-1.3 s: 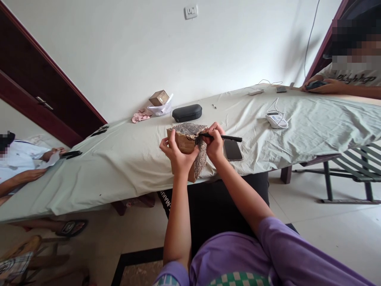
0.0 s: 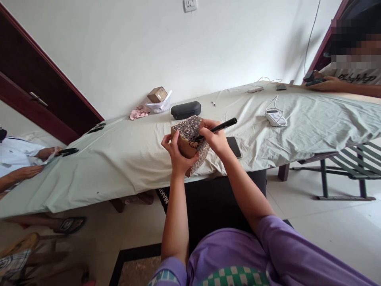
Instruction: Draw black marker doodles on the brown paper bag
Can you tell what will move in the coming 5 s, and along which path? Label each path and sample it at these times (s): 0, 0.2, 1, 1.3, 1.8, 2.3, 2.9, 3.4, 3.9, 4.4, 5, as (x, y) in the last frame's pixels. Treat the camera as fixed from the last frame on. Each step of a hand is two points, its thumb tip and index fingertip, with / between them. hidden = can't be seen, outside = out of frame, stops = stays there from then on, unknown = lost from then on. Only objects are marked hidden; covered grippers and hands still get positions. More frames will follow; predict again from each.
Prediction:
doodled brown paper bag (box-shaped): (190, 144) (189, 144) (186, 145) (185, 145) (183, 148) (180, 147) stops
black marker: (217, 129) (217, 130) (215, 135) (227, 127) (222, 123) (218, 133) (213, 132) (213, 133) (212, 139) (211, 142) (218, 127)
left hand: (199, 152)/(176, 131) (198, 151)/(175, 131) (192, 148)/(168, 131) (186, 144)/(162, 131) (166, 143)/(153, 137) (174, 149)/(154, 136) stops
right hand: (201, 131)/(206, 135) (201, 133)/(207, 136) (201, 134)/(203, 137) (211, 120)/(214, 125) (218, 128)/(217, 121) (217, 134)/(214, 130) (215, 134)/(210, 133) (215, 136)/(211, 135) (217, 139)/(211, 140) (212, 147)/(206, 144) (218, 114)/(217, 125)

